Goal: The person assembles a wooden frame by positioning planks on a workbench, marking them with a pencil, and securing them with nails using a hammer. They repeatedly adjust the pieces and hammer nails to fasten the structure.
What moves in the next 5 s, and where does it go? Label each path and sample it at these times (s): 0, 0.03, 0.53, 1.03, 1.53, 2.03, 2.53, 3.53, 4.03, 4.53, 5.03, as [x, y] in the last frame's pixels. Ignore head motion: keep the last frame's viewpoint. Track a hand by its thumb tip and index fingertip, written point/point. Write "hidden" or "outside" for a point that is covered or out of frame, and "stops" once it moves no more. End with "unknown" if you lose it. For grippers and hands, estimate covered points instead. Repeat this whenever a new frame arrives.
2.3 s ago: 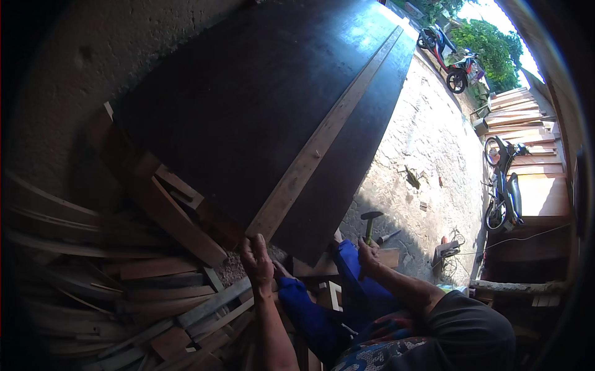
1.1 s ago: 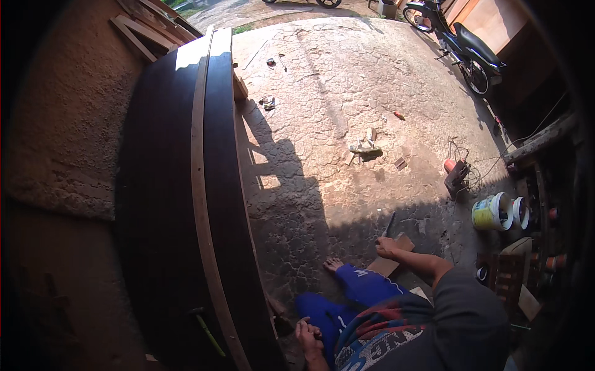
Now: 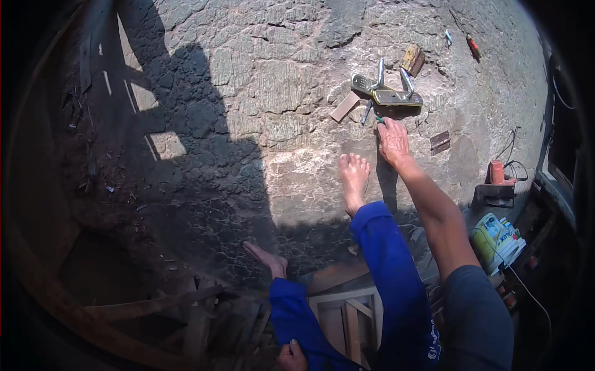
green pencil: [379, 120] [366, 120] [349, 119] [350, 122] [281, 219] outside outside outside outside outside outside
small flat wood block: [345, 107] [345, 107] [345, 107] [329, 133] [272, 239] [233, 347] outside outside outside stops
left hand: [293, 341]/[296, 347] [293, 341]/[295, 347] [294, 335]/[297, 345] [297, 349]/[301, 350] [292, 345]/[299, 347] outside outside outside stops
right hand: [384, 133]/[381, 123] [378, 134]/[373, 124] [350, 134]/[348, 130] [340, 140]/[348, 128] [291, 232]/[297, 230] outside outside outside outside outside outside

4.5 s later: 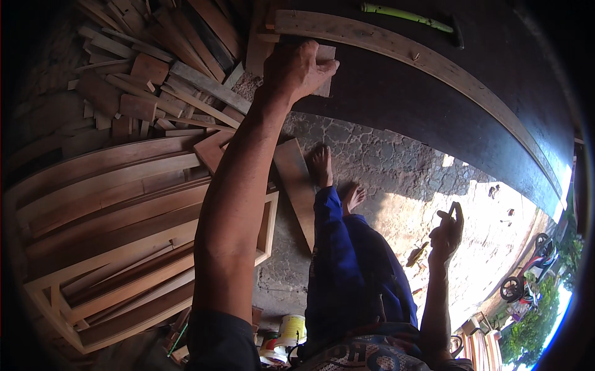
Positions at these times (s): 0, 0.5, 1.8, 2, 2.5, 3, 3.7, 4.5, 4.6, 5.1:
green pencil: [452, 211] [454, 121] [353, 40] [349, 40] [414, 48] [444, 95] [450, 61] hidden hidden hidden
small flat wood block: [324, 70] [322, 72] [323, 74] [327, 74] [310, 66] [360, 118] outside stops
long wooden strip: [460, 82] [460, 82] [460, 82] [460, 82] [460, 82] [460, 82] [438, 72] [435, 69] stops
left hand: [335, 65]/[311, 60] [337, 69]/[311, 64] [337, 76]/[312, 77] [337, 76]/[312, 78] [313, 82]/[301, 86] [347, 111]/[340, 129] [279, 17]/[282, 22] [279, 28]/[285, 38] [280, 28]/[286, 39] [282, 32]/[285, 39]
right hand: [441, 225]/[457, 204] [444, 130]/[433, 134] [338, 36]/[339, 40] [336, 37]/[334, 40] [403, 32]/[397, 33] [423, 104]/[432, 82] [451, 60]/[447, 49] [419, 33]/[412, 15] [409, 30]/[401, 13] [406, 28]/[397, 14]

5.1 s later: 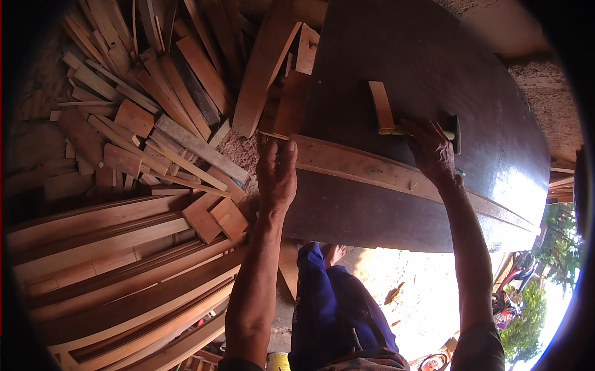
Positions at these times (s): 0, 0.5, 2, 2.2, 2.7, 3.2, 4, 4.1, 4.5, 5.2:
hammer with green handle: [418, 132] [421, 131] [466, 151] [432, 172] [347, 163] [360, 165] [328, 158] [332, 157] [379, 189] [462, 264]
long wooden strip: [428, 186] [431, 189] [441, 194] [457, 202] [426, 164] stops
left hand: [290, 142]/[291, 145] [291, 139]/[293, 147] [292, 137]/[291, 142] [292, 135]/[291, 142] [294, 135]/[295, 143] [291, 135]/[293, 140] [289, 138]/[287, 142] [288, 137]/[286, 142] [268, 132]/[261, 136] [470, 199]/[467, 195]
right hand: [410, 138]/[405, 122] [410, 137]/[405, 121] [522, 185]/[499, 185] [441, 240]/[446, 216] [367, 211]/[370, 176] [364, 215]/[367, 182] [353, 211]/[350, 178] [352, 211]/[349, 176] [375, 247]/[396, 210] [442, 289]/[462, 275]

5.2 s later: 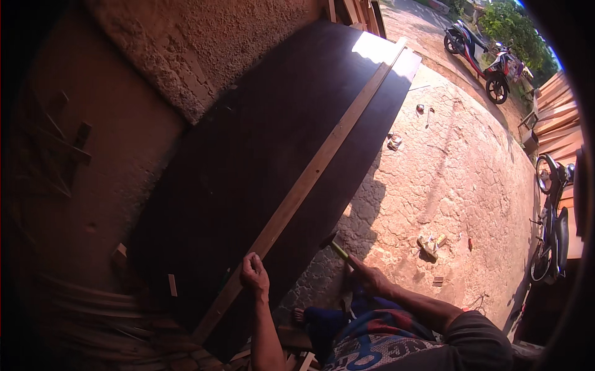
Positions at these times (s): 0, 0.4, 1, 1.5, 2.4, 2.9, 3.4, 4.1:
hammer with green handle: [341, 252] [380, 201] [341, 119] [340, 116] [362, 89] [366, 92] [351, 98] [352, 102]
left hand: [256, 256]/[255, 255] [307, 178]/[303, 179] [324, 151]/[321, 155] [321, 151]/[319, 155] [317, 154]/[315, 159] [319, 152]/[316, 157] [319, 146]/[319, 152] [299, 157]/[295, 163]
right hand: [357, 280]/[353, 255] [387, 231]/[386, 209] [365, 147]/[350, 130] [364, 143]/[350, 128] [377, 117]/[367, 102] [374, 111]/[369, 101] [352, 109]/[353, 106] [426, 242]/[425, 242]

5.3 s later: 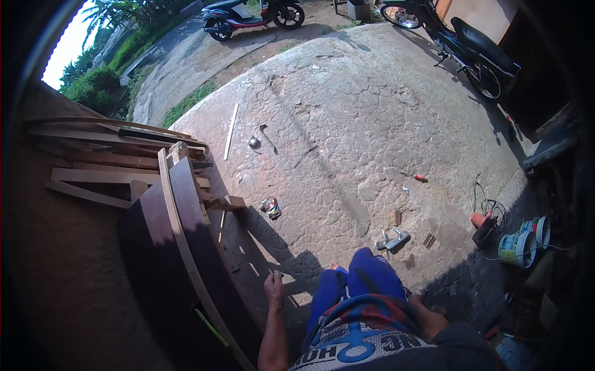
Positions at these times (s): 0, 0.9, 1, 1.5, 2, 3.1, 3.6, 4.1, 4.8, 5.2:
hammer with green handle: [210, 326] [210, 326] [210, 326] [210, 326] [210, 326] [210, 326] [210, 326] [214, 332] [212, 347] [212, 347]
metal crowbar: [268, 138] [268, 138] [266, 142] [264, 140] [219, 103] [182, 293] [207, 345] [196, 326] [220, 359] [220, 351]
left hand: [278, 273]/[283, 277] [270, 262]/[275, 267] [265, 258]/[270, 263] [288, 251]/[298, 254] [231, 256]/[241, 260] [247, 368]/[253, 363] outside [237, 339]/[236, 342] [229, 354]/[233, 354] [228, 355]/[233, 354]
right hand: [403, 295]/[404, 293] [286, 163]/[286, 160] [280, 161]/[280, 157] [272, 142]/[273, 143] [224, 114]/[224, 108] [165, 285]/[165, 287] [189, 347]/[187, 341] [177, 337]/[176, 333] [211, 363]/[209, 359] [205, 359]/[203, 355]

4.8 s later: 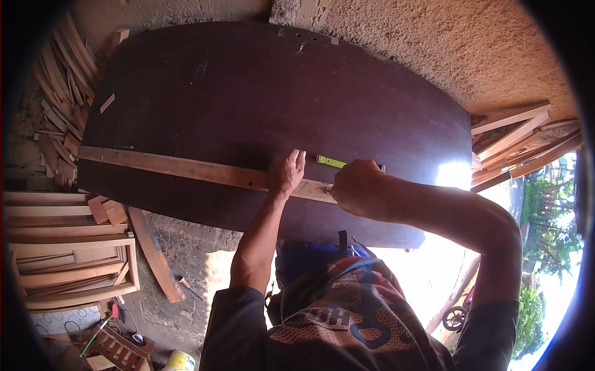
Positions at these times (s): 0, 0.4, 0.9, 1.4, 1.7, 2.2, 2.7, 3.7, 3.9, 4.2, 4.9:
metal crowbar: [333, 190] [339, 192] [363, 200] [314, 196] [215, 180] [120, 156] [112, 156] [112, 152] [130, 152] [192, 135] [228, 113]
left hand: [303, 153]/[299, 155] [305, 154]/[301, 158] [312, 174]/[316, 168] [270, 184]/[269, 175] [155, 148]/[153, 141] [121, 130]/[123, 130] [125, 132]/[129, 131] [128, 131]/[130, 132] [124, 133]/[126, 132] [118, 134]/[120, 129] [205, 198]/[210, 197]
right hand: [351, 200]/[354, 198] [359, 193]/[363, 191] [397, 215]/[386, 202] [354, 199]/[345, 191] [236, 173]/[230, 169] [117, 142]/[121, 142] [104, 144]/[108, 141] [114, 140]/[117, 138] [143, 149]/[144, 145] [216, 147]/[213, 140] [205, 180]/[204, 175]

